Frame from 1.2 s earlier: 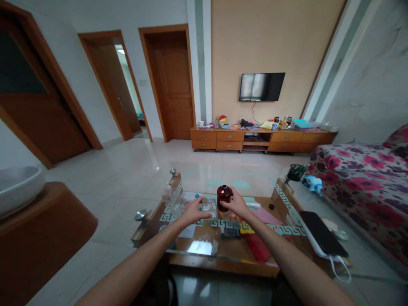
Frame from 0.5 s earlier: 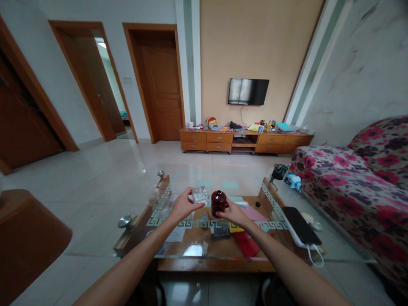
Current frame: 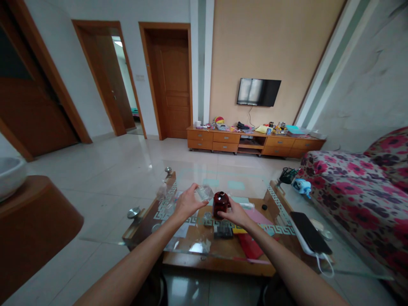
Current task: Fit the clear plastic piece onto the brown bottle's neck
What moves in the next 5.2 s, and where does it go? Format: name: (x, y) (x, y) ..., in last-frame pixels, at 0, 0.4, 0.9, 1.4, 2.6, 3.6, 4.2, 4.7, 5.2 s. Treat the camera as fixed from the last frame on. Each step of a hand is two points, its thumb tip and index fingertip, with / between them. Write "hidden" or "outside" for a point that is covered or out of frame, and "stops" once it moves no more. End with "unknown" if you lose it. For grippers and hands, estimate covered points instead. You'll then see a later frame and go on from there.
left hand: (207, 201)/(200, 189) (207, 198)/(200, 186) (209, 194)/(202, 185) (206, 194)/(203, 185) (208, 192)/(204, 185) (206, 193)/(205, 185) stops

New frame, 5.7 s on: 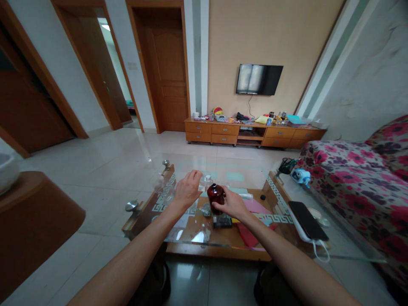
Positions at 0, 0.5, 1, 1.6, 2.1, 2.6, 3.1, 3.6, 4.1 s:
clear square plastic piece: (205, 181) (206, 181) (206, 181) (207, 182) (208, 182) (209, 182) (209, 183) (203, 183) (193, 187)
left hand: (199, 186)/(202, 177) (197, 188)/(204, 177) (198, 187)/(205, 176) (200, 188)/(207, 176) (202, 187)/(209, 177) (202, 186)/(210, 177) (203, 187)/(212, 179) (209, 190)/(200, 180) (198, 194)/(191, 184)
right hand: (215, 204)/(218, 187) (216, 204)/(219, 188) (216, 205)/(219, 188) (217, 205)/(220, 189) (218, 206)/(220, 189) (218, 207)/(220, 189) (216, 205)/(222, 181) (215, 201)/(220, 181) (242, 183)/(241, 180)

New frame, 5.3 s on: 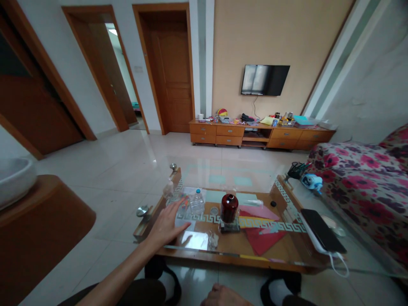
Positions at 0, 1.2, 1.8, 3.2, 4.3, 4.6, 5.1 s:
clear square plastic piece: (193, 207) (232, 195) (253, 184) (244, 189) stops
left hand: (187, 222)/(185, 200) (229, 202)/(231, 183) (239, 210)/(235, 194) (239, 215)/(234, 196) stops
right hand: outside (233, 208)/(238, 181) (252, 190)/(258, 174) (255, 197)/(245, 180) stops

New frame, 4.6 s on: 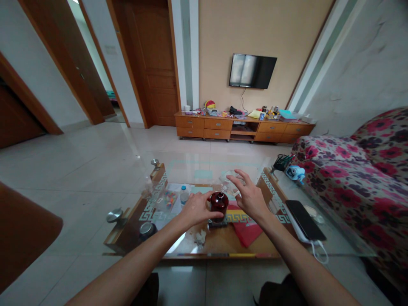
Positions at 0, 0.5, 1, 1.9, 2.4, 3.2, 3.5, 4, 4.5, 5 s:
left hand: (223, 216)/(217, 194) (223, 216)/(217, 193) (223, 216)/(217, 194) (223, 216)/(218, 194) (223, 216)/(218, 194) (223, 216)/(217, 196) (219, 202)/(214, 185) (223, 186)/(220, 179) stops
right hand: (242, 194)/(228, 177) (242, 192)/(228, 177) (242, 192)/(228, 177) (242, 192)/(227, 176) (242, 192)/(226, 177) (241, 194)/(223, 181) (239, 194)/(222, 180) (239, 193)/(221, 181) (240, 193)/(220, 181) (241, 193)/(230, 173)

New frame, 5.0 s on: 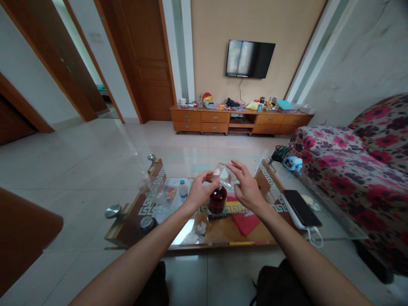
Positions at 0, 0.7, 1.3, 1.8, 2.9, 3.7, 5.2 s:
left hand: (218, 180)/(216, 174) (215, 183)/(216, 173) (215, 186)/(214, 172) (213, 190)/(213, 172) (213, 193)/(213, 174) (212, 193)/(213, 174) (211, 190)/(214, 178)
right hand: (239, 184)/(227, 164) (227, 185)/(229, 165) (227, 187)/(229, 167) (227, 189)/(228, 166) (226, 192)/(228, 166) stops

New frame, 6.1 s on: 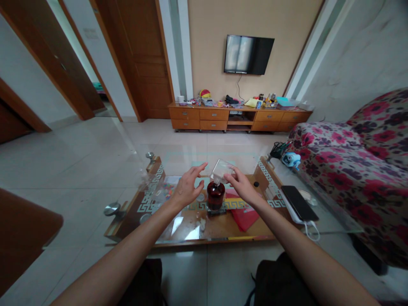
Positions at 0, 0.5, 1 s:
clear square plastic piece: (222, 172) (219, 173) (203, 167)
left hand: (202, 181)/(207, 164) (208, 178)/(222, 165) (205, 176)/(201, 159)
right hand: (226, 175)/(225, 167) (229, 166)/(222, 173) (213, 165)/(208, 165)

